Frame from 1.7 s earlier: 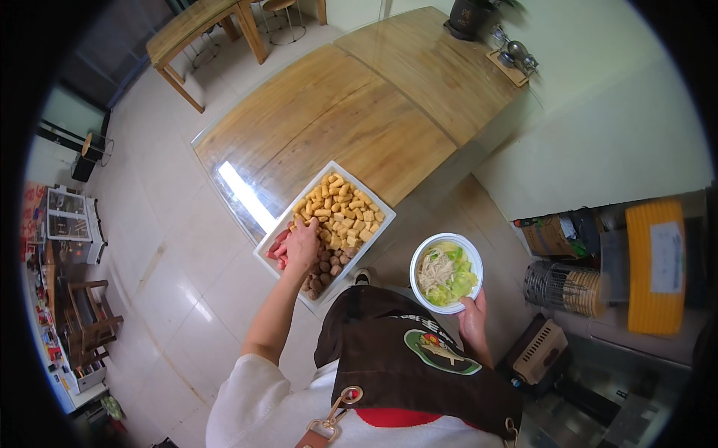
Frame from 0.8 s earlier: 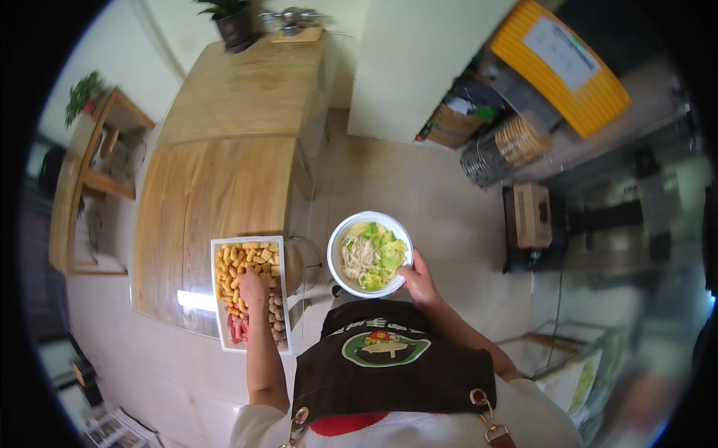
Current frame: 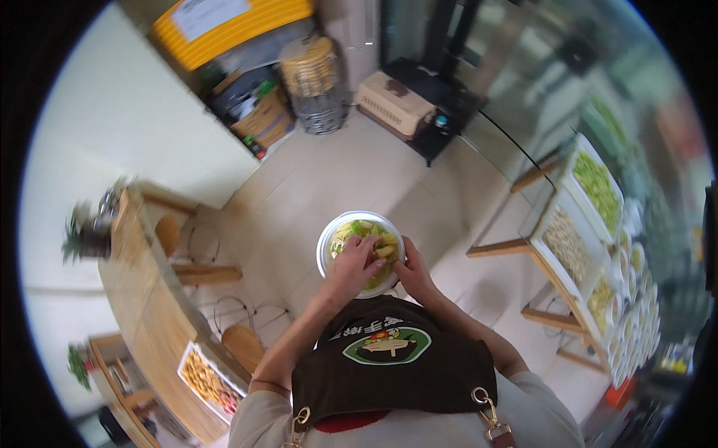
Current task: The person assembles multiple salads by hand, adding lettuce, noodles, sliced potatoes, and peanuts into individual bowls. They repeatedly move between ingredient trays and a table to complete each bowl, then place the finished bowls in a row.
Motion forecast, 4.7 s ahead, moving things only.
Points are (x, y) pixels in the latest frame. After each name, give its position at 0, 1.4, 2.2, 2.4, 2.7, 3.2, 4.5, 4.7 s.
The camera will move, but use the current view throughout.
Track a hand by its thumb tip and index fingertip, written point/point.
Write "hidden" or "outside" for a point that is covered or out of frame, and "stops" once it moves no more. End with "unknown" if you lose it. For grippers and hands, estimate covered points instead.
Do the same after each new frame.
white bowl of lettuce and noodles: (360, 253) (602, 298) (607, 294) stops
handful of sausage and fried tofu pieces: (379, 249) (599, 301) (601, 295) (601, 295) (601, 295) (601, 295) hidden hidden
left hand: (371, 259)/(373, 239) (546, 242)/(551, 242) (564, 253)/(565, 252) (565, 266)/(568, 263) (574, 275)/(576, 274) (621, 297)/(624, 296) (646, 318)/(649, 309) (645, 318)/(647, 308)
right hand: (393, 264)/(390, 240) (585, 307)/(588, 313) (561, 351)/(561, 348) (546, 354)/(544, 353) (545, 364)/(543, 363) (538, 382)/(535, 380) (553, 428)/(551, 426) (558, 432)/(556, 430)

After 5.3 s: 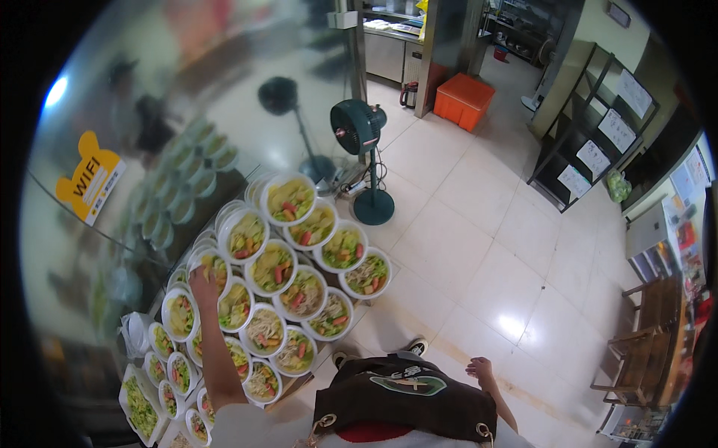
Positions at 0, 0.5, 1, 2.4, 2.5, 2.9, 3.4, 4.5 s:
dark green pedestal fan: (357, 127) (357, 127) (357, 127) (370, 133) (371, 132) (369, 128) (361, 128) (353, 128)
left hand: (213, 273)/(207, 266) (307, 299)/(303, 286) (386, 191)/(371, 180) (367, 151)/(352, 162) (368, 154)/(358, 165) (360, 136)/(349, 150) (348, 141)/(341, 150) (300, 204)/(283, 201)
right hand: (474, 361)/(471, 360) (463, 262)/(461, 264) (430, 162)/(428, 164) (380, 113)/(380, 113) (384, 118)/(384, 121) (380, 119)/(378, 123) (377, 120)/(375, 124) (430, 178)/(433, 185)

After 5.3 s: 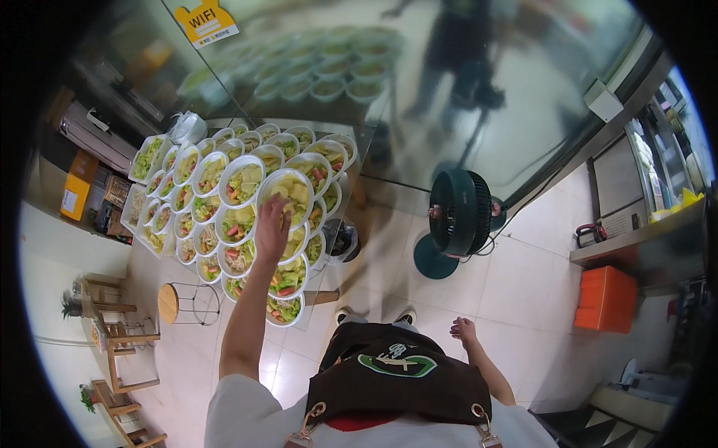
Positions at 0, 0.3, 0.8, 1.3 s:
left hand: (289, 217)/(289, 200) (333, 248)/(343, 236) (425, 273)/(426, 272) (459, 258)/(459, 257)
right hand: (458, 318)/(453, 323) (461, 320)/(457, 324) (446, 358)/(442, 360) (510, 383)/(508, 383)

